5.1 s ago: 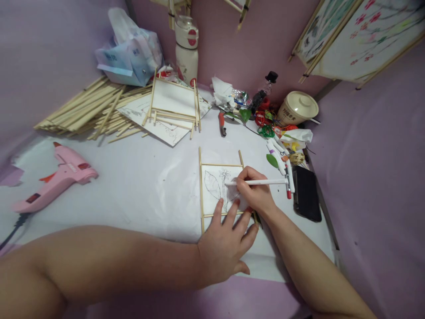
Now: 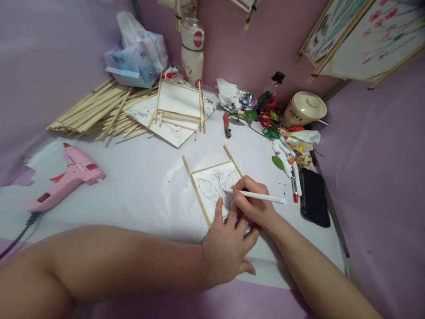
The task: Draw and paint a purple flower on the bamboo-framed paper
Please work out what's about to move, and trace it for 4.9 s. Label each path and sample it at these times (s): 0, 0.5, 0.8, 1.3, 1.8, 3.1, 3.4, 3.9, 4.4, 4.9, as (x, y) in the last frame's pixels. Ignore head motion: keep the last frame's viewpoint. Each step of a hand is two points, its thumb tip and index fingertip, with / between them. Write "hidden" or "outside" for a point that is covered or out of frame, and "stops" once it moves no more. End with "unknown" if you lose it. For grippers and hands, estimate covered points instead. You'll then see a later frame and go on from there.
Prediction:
bamboo-framed paper with flower sketch: (220, 189) (220, 188) (222, 190) (232, 197) stops
slim white drawing pen: (256, 196) (257, 194) (270, 195) (266, 186) (261, 185) stops
left hand: (258, 271)/(260, 225) (257, 271)/(260, 224) (257, 270)/(260, 224) (261, 279)/(266, 229) (258, 274)/(265, 229) stops
right hand: (237, 192)/(239, 197) (238, 191)/(240, 196) (244, 185)/(243, 184) (248, 188)/(247, 189) (245, 188)/(245, 190) (245, 190)/(247, 192) (245, 188)/(245, 190) stops

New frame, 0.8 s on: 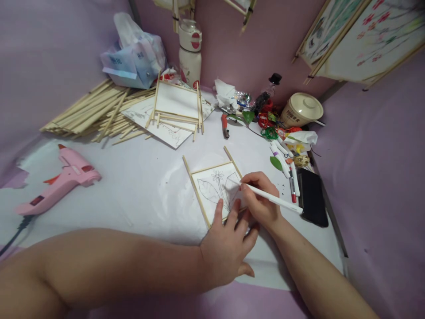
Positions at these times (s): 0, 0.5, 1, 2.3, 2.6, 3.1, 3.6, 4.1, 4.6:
bamboo-framed paper with flower sketch: (220, 191) (230, 198) stops
slim white drawing pen: (268, 196) (265, 187) (260, 186) stops
left hand: (256, 272)/(259, 225) (260, 281)/(265, 230) (257, 276)/(263, 230) stops
right hand: (243, 186)/(242, 184) (246, 189)/(245, 190) stops

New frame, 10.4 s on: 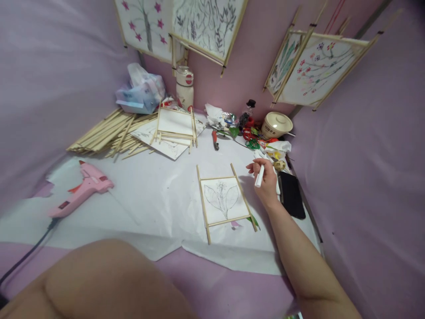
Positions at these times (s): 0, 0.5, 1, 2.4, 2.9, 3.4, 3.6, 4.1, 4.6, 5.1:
slim white drawing pen: (260, 175) (260, 175) (257, 168) (242, 172) stops
right hand: (255, 164)/(253, 162) (256, 164)/(254, 163) (258, 168)/(257, 159) (262, 166)/(258, 162) (291, 163)/(287, 159) (279, 168)/(277, 170) (272, 171)/(272, 173) (271, 171)/(270, 172) (274, 163)/(271, 163) (275, 167)/(276, 166)

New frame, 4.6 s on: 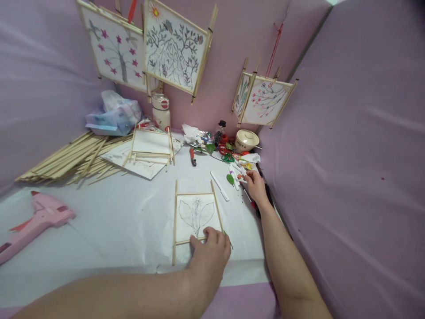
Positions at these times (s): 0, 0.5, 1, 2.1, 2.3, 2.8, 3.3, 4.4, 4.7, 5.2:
white marker with purple tip: hidden hidden hidden hidden hidden hidden hidden (247, 183) (248, 172) (247, 171)
left hand: (219, 264)/(225, 237) (218, 260)/(225, 237) (217, 263)/(226, 238) (218, 260)/(226, 237) (218, 260)/(226, 238) (218, 262)/(226, 237) (227, 273)/(229, 233) (221, 273)/(221, 239) stops
right hand: (247, 175)/(245, 174) (248, 178)/(249, 177) (249, 179)/(248, 177) (240, 180)/(239, 180) (241, 180)/(240, 181) (242, 181)/(244, 183) (260, 170)/(259, 171) (246, 184)/(247, 188) (248, 174)/(246, 173) (246, 173)/(246, 172)

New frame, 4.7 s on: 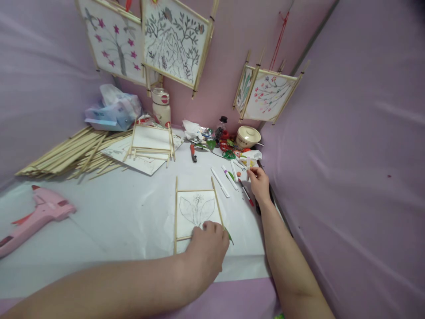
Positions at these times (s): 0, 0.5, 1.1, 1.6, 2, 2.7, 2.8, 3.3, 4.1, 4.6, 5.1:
white marker with purple tip: (248, 168) (248, 168) (243, 182) (268, 175) (238, 180) (216, 187) (215, 188) stops
left hand: (221, 268)/(221, 233) (221, 266)/(222, 234) (220, 192)/(213, 192) (234, 223)/(226, 237) (218, 244)/(213, 233) (205, 224)/(201, 224) stops
right hand: (249, 170)/(247, 170) (247, 170)/(246, 169) (243, 186)/(238, 182) (262, 166)/(264, 180) (229, 177)/(235, 179) (207, 188)/(208, 190) (206, 189)/(208, 191) stops

